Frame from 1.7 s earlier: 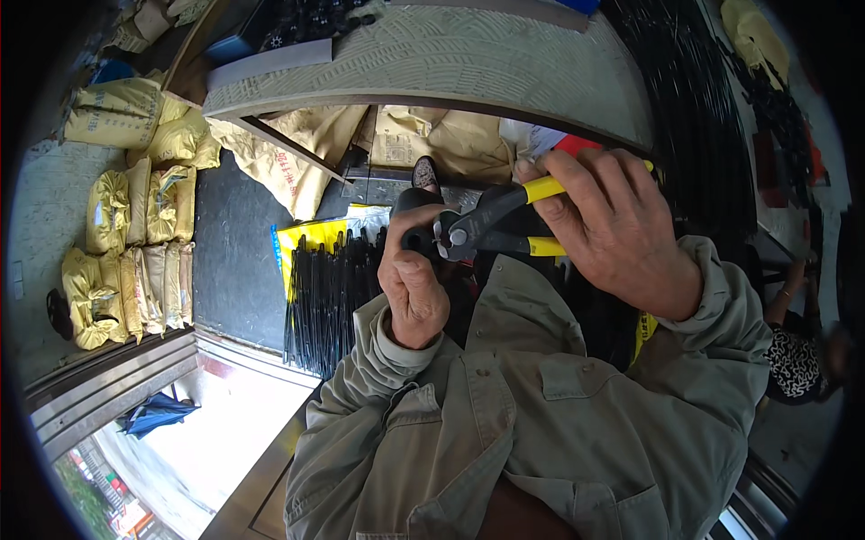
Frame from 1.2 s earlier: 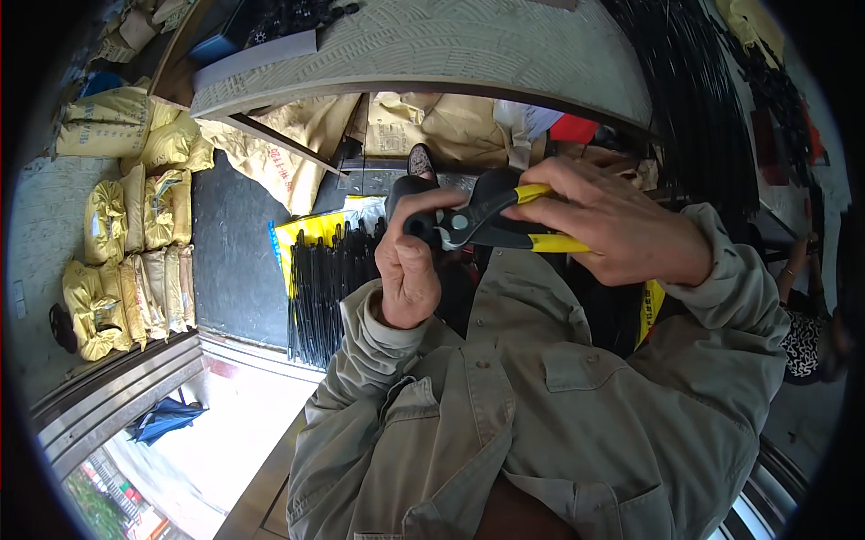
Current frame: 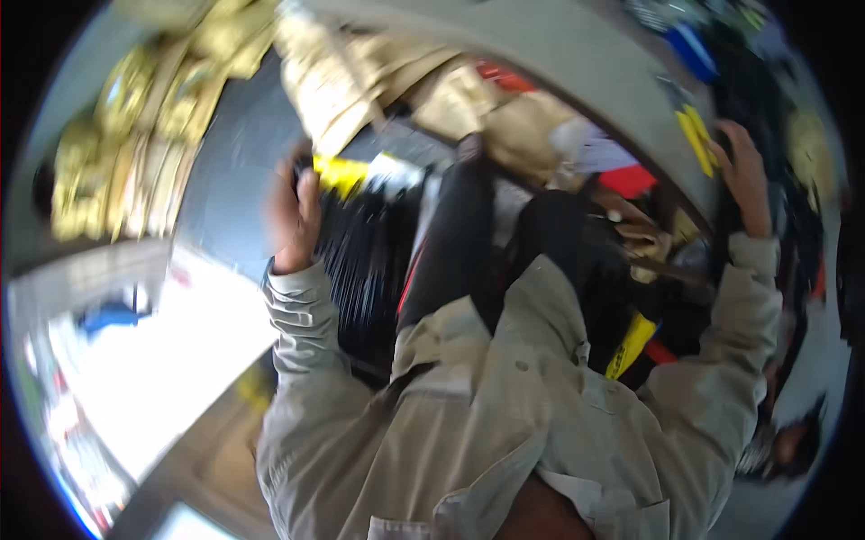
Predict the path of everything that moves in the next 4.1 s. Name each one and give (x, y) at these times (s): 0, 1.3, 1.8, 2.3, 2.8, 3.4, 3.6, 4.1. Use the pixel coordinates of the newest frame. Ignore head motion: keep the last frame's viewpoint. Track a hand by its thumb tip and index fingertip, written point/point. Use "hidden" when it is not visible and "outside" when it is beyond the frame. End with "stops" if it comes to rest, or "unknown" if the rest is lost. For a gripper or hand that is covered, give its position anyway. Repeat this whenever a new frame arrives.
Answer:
bunch of black umbrella ribs: hidden hidden hidden hidden outside (702, 64) (697, 83) (694, 94)
left hand: (302, 181)/(302, 161) (714, 206)/(735, 164) (732, 208)/(745, 161) (659, 289)/(688, 269) (727, 2)/outside (717, 22)/(727, 34) (719, 29)/(720, 36) outside/(698, 17)
right hand: (710, 140)/(717, 123) (751, 134)/(746, 145) unknown

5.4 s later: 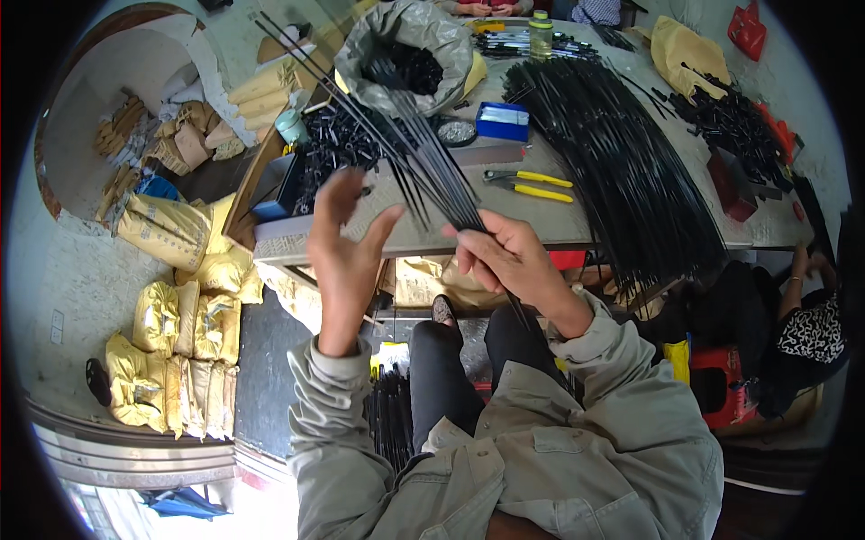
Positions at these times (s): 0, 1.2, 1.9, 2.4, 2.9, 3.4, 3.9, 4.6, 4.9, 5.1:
bunch of black umbrella ribs: (443, 189) (436, 231) (437, 214) (445, 230) stops
left hand: (391, 199)/(382, 181) (408, 211)/(417, 166) (448, 260)/(455, 207) (438, 257)/(457, 205) (437, 246)/(453, 201) (444, 249)/(450, 200) (453, 250)/(450, 200) (453, 248)/(449, 200) unknown
right hand: (464, 241)/(445, 241) (449, 300)/(443, 299) (456, 166)/(459, 161) (432, 116)/(430, 118) (505, 113)/(507, 116) (471, 134)/(468, 132) (473, 147)/(464, 144) (463, 143)/(457, 143) (458, 141)/(456, 141) (467, 142)/(468, 142)

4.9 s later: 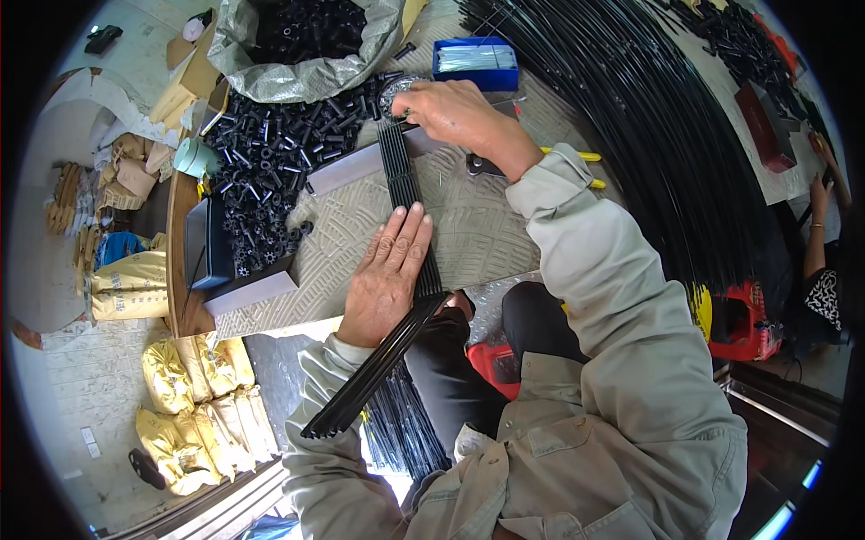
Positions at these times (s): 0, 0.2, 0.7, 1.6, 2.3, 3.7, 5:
bunch of black umbrella ribs: (425, 269) (425, 270) (423, 272) (427, 280) hidden (433, 252) (410, 356)
thin silver wire: (395, 120) (412, 116) (445, 54) (411, 129) (395, 135) hidden hidden
thin silver wire: hidden hidden hidden hidden hidden (470, 24) (408, 311)
right hand: (413, 114)/(411, 114) (428, 110)/(429, 110) (454, 55)/(444, 53) (432, 116)/(425, 117) (411, 119)/(406, 119) (479, 33)/(476, 30) (478, 312)/(423, 311)

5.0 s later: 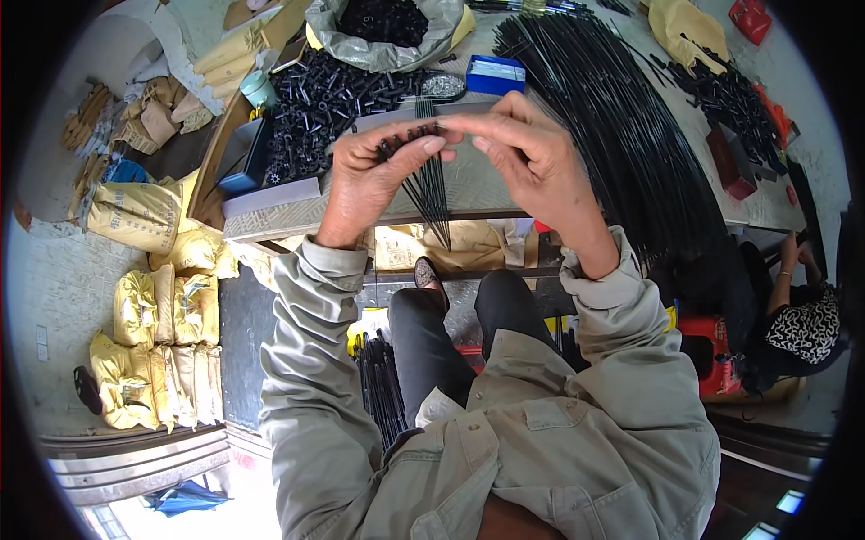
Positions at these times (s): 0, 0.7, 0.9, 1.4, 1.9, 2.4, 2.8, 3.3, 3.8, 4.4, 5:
bunch of black umbrella ribs: (427, 182) (421, 190) (422, 190) (424, 188) (427, 185) (427, 184) (427, 181) (438, 192) (478, 289) (451, 289) (458, 343)
thin silver wire: (443, 128) (441, 148) (434, 150) (434, 150) (438, 149) (430, 147) (417, 154) (456, 228) hidden hidden hidden
left hand: (434, 145)/(446, 124) (446, 178)/(454, 147) (435, 185)/(442, 160) (439, 181)/(443, 160) (441, 180)/(445, 147) (441, 188)/(441, 145) (439, 203)/(436, 149) (451, 239)/(460, 183) (403, 260)/(367, 230) (466, 338)/(462, 321) (461, 342)/(477, 333)
right hand: (479, 143)/(453, 123) (469, 146)/(458, 134) (476, 147)/(464, 135) (474, 152)/(457, 136) (469, 151)/(459, 134) (473, 150)/(460, 135) (442, 165)/(432, 140) (502, 266)/(493, 254) (641, 395)/(648, 371) (463, 367)/(459, 363) (490, 358)/(470, 347)

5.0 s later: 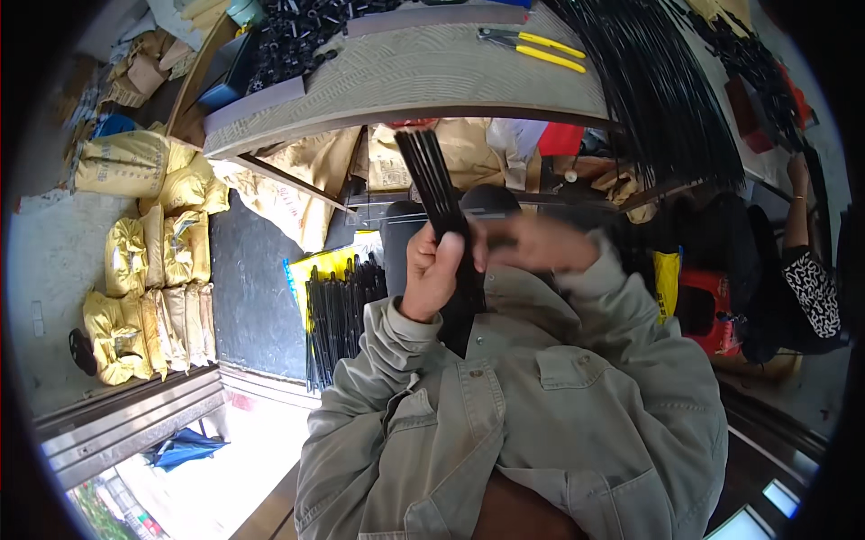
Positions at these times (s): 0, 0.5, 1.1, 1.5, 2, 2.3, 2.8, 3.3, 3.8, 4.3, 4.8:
bunch of black umbrella ribs: (450, 236) (448, 237) (441, 232) (423, 207) (426, 211) (424, 215) (430, 238) (434, 239) (437, 236) (436, 238) (437, 245)
thin silver wire: (435, 216) (430, 194) (425, 176) (414, 171) (420, 166) (414, 171) (415, 173) (416, 177) (419, 173) stops
handful of black plastic runners: hidden hidden hidden hidden outside outside (400, 34) stops
left hand: (454, 233)/(474, 228) (442, 188)/(457, 181) (436, 184)/(449, 184) (423, 173)/(436, 174) (428, 170)/(443, 169) (425, 175)/(439, 173) (426, 184)/(441, 182) stops
right hand: (487, 262)/(465, 249) (450, 167)/(450, 160) outside outside outside outside (387, 43)/(378, 33) (377, 56)/(383, 44) (437, 67)/(434, 63) (382, 31)/(379, 22) outside

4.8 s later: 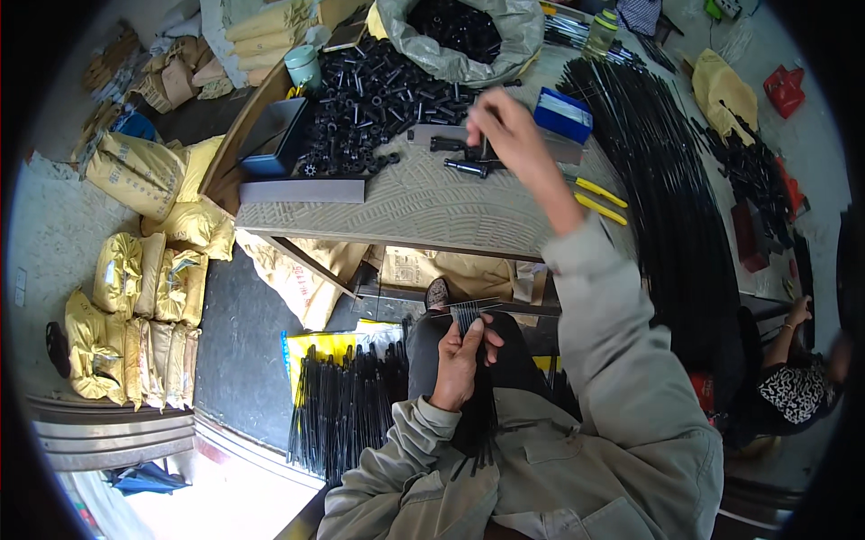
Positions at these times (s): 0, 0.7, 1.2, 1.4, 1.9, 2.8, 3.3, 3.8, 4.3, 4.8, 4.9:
bunch of black umbrella ribs: (480, 388) (481, 398) (516, 426) (520, 427) (525, 431) (512, 420) (507, 420) (506, 425) (511, 430) stops
thin silver wire: (472, 315) (472, 311) (518, 339) (520, 347) (521, 359) (505, 343) (492, 349) (492, 357) (489, 360) (482, 358) (482, 358)
thin silver wire: (471, 308) (472, 304) (520, 330) (523, 336) (523, 350) (507, 336) (494, 339) (490, 350) (487, 355) stops
black plastic umbrella hub: hidden (473, 262) (526, 311) (524, 316) (513, 347) (487, 332) (477, 337) (465, 350) (463, 354) stops
black plastic runner tube: hidden (505, 243) (559, 294) (557, 295) (544, 317) (541, 369) (530, 361) (528, 370) (519, 377) stops
right hand: (468, 111)/(469, 118) (472, 253)/(461, 241) (529, 308)/(516, 296) (527, 309)/(515, 300) (515, 341)/(500, 328) (540, 331)/(518, 324) (510, 346)/(498, 337) (490, 374)/(487, 365) (489, 375)/(485, 359) (486, 382)/(479, 372) (484, 384)/(478, 373)

